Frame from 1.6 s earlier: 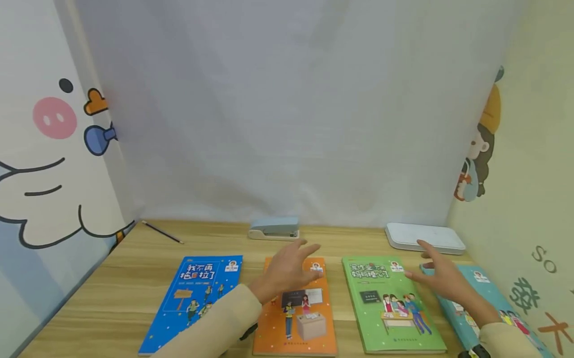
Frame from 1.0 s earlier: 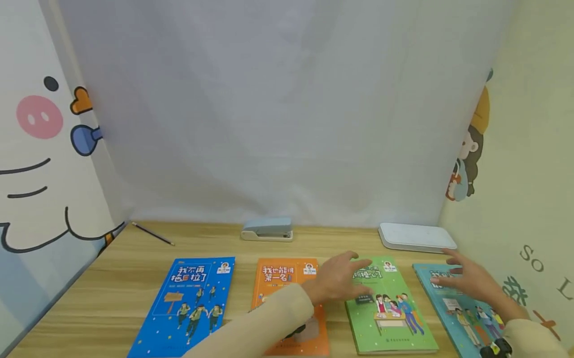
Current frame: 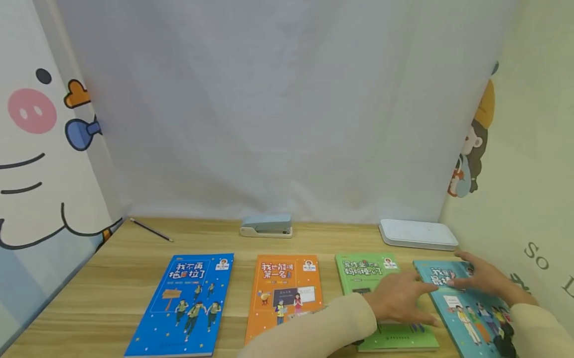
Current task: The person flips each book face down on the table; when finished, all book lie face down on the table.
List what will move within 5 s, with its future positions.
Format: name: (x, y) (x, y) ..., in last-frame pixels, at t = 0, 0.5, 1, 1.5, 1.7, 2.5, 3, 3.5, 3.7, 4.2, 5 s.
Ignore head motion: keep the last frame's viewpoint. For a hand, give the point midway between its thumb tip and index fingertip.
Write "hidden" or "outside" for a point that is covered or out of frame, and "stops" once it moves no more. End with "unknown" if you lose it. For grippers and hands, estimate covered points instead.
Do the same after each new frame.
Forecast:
teal book: (468, 303) (468, 303) (468, 303) (468, 303) (468, 303) (466, 302) (469, 301) (474, 298) (476, 297) (480, 296) (486, 276)
left hand: (427, 298) (445, 313) (452, 321) (453, 328) (452, 329) (451, 328) (451, 329) (452, 330) (452, 330) (451, 329) (453, 318)
right hand: (439, 262) (437, 260) (437, 263) (435, 263) (434, 263) (434, 261) (440, 257) (453, 252) (455, 249) (455, 244) (461, 221)

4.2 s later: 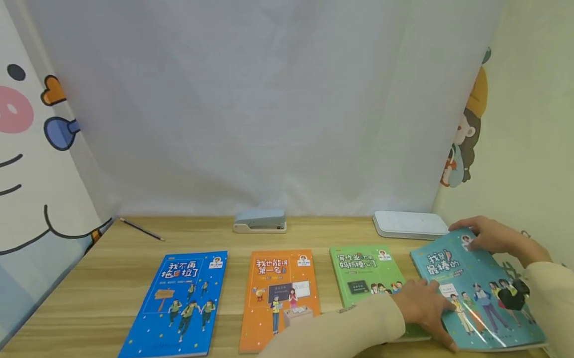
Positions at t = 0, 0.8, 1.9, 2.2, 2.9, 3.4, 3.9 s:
teal book: (473, 286) (478, 266) (461, 244) (459, 241) (447, 229) (448, 223) (456, 220)
left hand: (444, 317) (446, 307) (444, 279) (443, 277) (450, 274) (435, 253) (423, 243)
right hand: (447, 234) (454, 212) (471, 192) (478, 191) (474, 190) (473, 193) (467, 190)

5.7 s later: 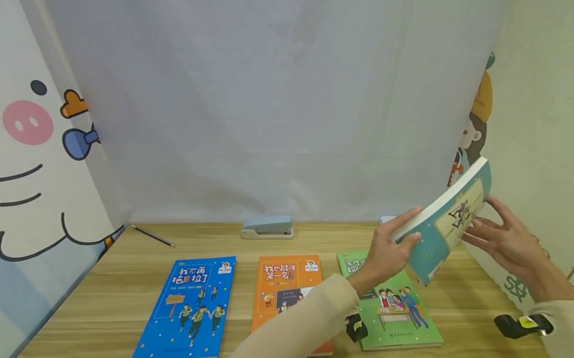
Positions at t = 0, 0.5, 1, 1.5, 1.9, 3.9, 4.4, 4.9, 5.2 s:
teal book: (448, 222) (448, 228) (444, 235) (445, 255) (449, 267) (463, 285) (461, 290) stops
left hand: (409, 220) (409, 222) (405, 228) (402, 251) (404, 263) (430, 288) (431, 287) (426, 271) (414, 263)

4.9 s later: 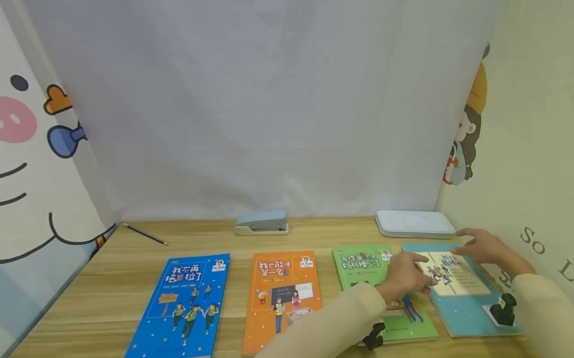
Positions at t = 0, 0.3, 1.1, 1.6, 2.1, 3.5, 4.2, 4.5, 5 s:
left hand: (421, 266) (409, 258) (377, 291) (373, 314) (367, 324) unknown
right hand: (441, 238) (428, 232) (379, 240) (369, 248) (366, 248) (370, 244) (378, 247) stops

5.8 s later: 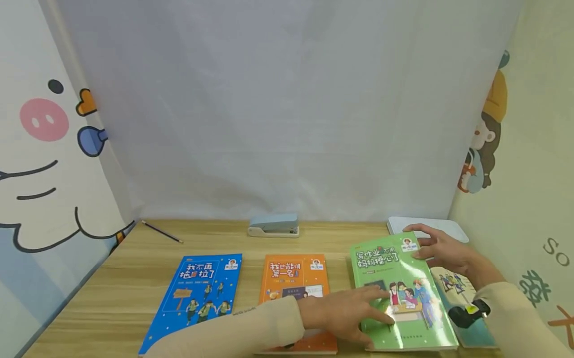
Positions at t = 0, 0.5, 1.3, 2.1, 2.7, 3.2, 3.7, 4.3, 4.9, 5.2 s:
green book: (401, 288) (401, 281) (399, 261) (391, 249) (394, 245) (400, 240) (397, 249) (394, 259) (393, 261) (392, 255)
left hand: (375, 326) (379, 315) (390, 286) (417, 291) (413, 274) (397, 260) (389, 255) (386, 252) (378, 244) (374, 238)
right hand: (396, 239) (400, 230) (407, 211) (409, 204) (407, 204) (406, 205) (402, 207) (399, 204) (404, 199) (409, 205)

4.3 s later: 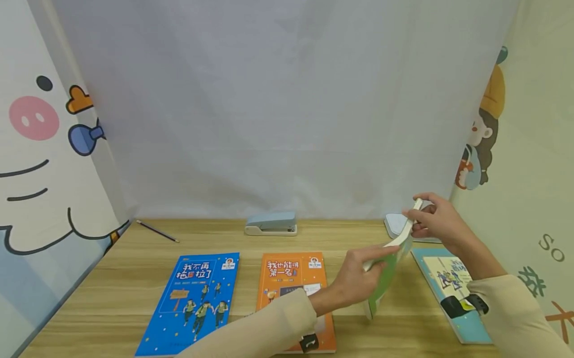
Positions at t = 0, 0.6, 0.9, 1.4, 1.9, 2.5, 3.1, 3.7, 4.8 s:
green book: (392, 258) (391, 259) (390, 253) (391, 241) (389, 238) (390, 240) (390, 242) (391, 245) (384, 262)
left hand: (384, 251) (376, 242) (372, 236) (367, 226) (364, 225) (365, 228) (366, 229) (373, 232) (358, 243)
right hand: (397, 202) (402, 196) (407, 203) (408, 215) (404, 220) (405, 224) (408, 230) stops

